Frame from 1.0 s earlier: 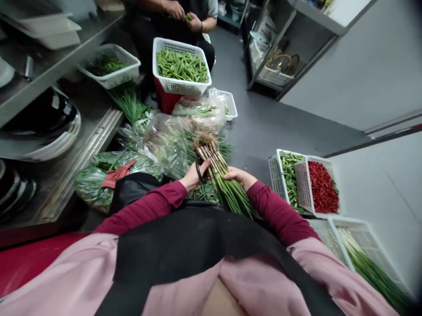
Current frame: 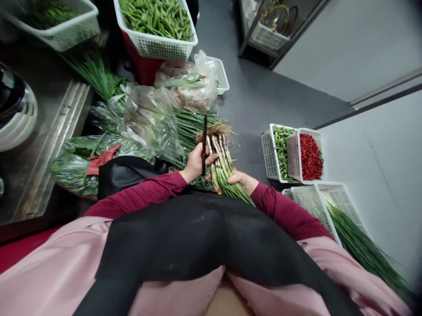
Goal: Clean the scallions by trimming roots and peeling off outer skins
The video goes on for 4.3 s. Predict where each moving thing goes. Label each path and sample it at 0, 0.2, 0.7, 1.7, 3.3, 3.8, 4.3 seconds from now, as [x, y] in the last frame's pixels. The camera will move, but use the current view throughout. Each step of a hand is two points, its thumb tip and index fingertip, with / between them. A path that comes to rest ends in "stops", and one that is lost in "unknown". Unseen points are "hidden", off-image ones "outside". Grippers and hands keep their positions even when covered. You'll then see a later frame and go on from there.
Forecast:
large bunch of scallions: [223, 167] [245, 162] [240, 163] [257, 171] [235, 189] stops
black-handled scissors: [204, 147] [203, 156] [188, 161] [195, 170] [190, 179] [187, 182] [185, 182]
left hand: [218, 157]/[207, 156] [209, 159]/[205, 161] [196, 166]/[195, 163] [200, 178]/[196, 178] [201, 174]/[196, 182] [201, 183]/[199, 184] [195, 184]/[187, 186]
right hand: [230, 182]/[215, 180] [245, 174]/[233, 167] [244, 173]/[232, 170] [257, 184]/[254, 178] [235, 207]/[233, 200] [234, 207]/[231, 200] [233, 207]/[228, 196]

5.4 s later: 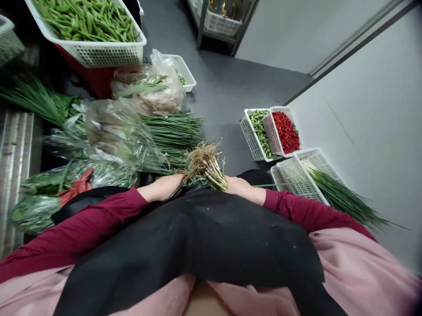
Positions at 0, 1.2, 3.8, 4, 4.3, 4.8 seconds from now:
large bunch of scallions: [218, 178] hidden [182, 141] [175, 143] [170, 141] [171, 141]
black-handled scissors: [181, 183] [175, 183] [71, 196] stops
left hand: [181, 189]/[187, 183] [179, 186]/[180, 186] [190, 150]/[192, 135] [180, 146]/[186, 137] [168, 149]/[183, 138] [172, 146]/[183, 135]

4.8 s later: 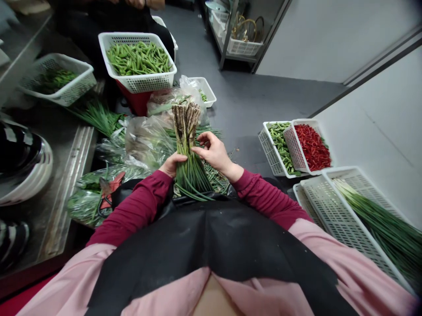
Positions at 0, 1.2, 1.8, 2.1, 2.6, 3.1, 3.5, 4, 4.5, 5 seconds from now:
large bunch of scallions: [187, 154] [189, 153] [191, 156] [191, 155] [194, 156] [193, 157] [193, 158] [195, 163] [192, 160] [192, 156]
small handful of peeled scallions: hidden [208, 139] [212, 138] [215, 142] [219, 143] [232, 136] [214, 159] [260, 123] [207, 152] [208, 148]
left hand: [188, 159]/[199, 149] [185, 160]/[198, 151] [186, 162]/[200, 152] [187, 163]/[201, 152] [188, 162]/[200, 154] [187, 164]/[199, 154] [189, 163]/[200, 154] [189, 171]/[201, 159] [187, 166]/[200, 156] [187, 164]/[199, 154]
right hand: [191, 149]/[196, 142] [205, 146]/[207, 145] [210, 134]/[212, 135] [218, 122]/[218, 120] [212, 135]/[212, 138] [229, 122]/[229, 131] [206, 157]/[212, 158] [254, 108]/[259, 113] [200, 155]/[202, 152] [200, 152]/[202, 151]

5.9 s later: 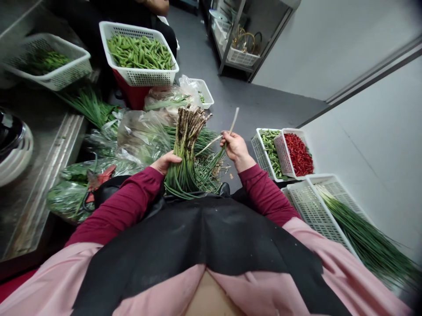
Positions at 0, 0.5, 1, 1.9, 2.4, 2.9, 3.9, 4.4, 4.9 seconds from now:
small handful of peeled scallions: [226, 140] [213, 160] [225, 145] [209, 148] [257, 135] [214, 154] [226, 144] [221, 159] [227, 138]
right hand: [220, 131]/[222, 134] [209, 158]/[209, 160] [220, 134]/[217, 136] [198, 143]/[199, 147] [246, 123]/[240, 123] [204, 148]/[208, 150] [217, 136]/[221, 138] [214, 154]/[219, 156] [229, 126]/[223, 134]

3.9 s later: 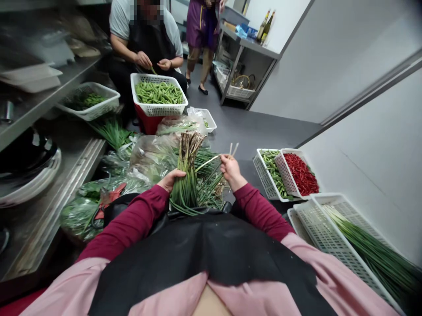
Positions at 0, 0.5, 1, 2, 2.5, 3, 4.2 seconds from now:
small handful of peeled scallions: [227, 163] [223, 177] [227, 158] [219, 171] [214, 171] [213, 172] [212, 168]
right hand: [219, 156]/[223, 157] [216, 173]/[221, 174] [229, 147]/[224, 154] [211, 167]/[213, 167] [202, 166]/[207, 166] [202, 169]/[204, 169] [204, 158]/[204, 165]

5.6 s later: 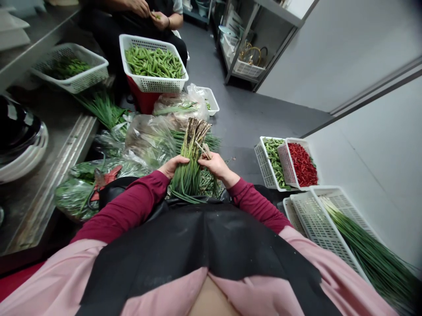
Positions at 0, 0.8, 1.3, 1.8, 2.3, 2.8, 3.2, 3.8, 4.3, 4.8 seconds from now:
small handful of peeled scallions: [210, 161] [218, 164] [228, 161] [216, 162] [239, 149] [226, 163] [223, 156] [230, 156] [209, 165] [220, 165]
right hand: [196, 161]/[202, 162] [205, 161]/[204, 157] [215, 152]/[215, 152] [206, 155]/[206, 155] [239, 137]/[237, 138] [214, 156]/[216, 157] [216, 141]/[215, 147] [221, 144]/[220, 149] [197, 161]/[202, 162] [213, 158]/[216, 158]

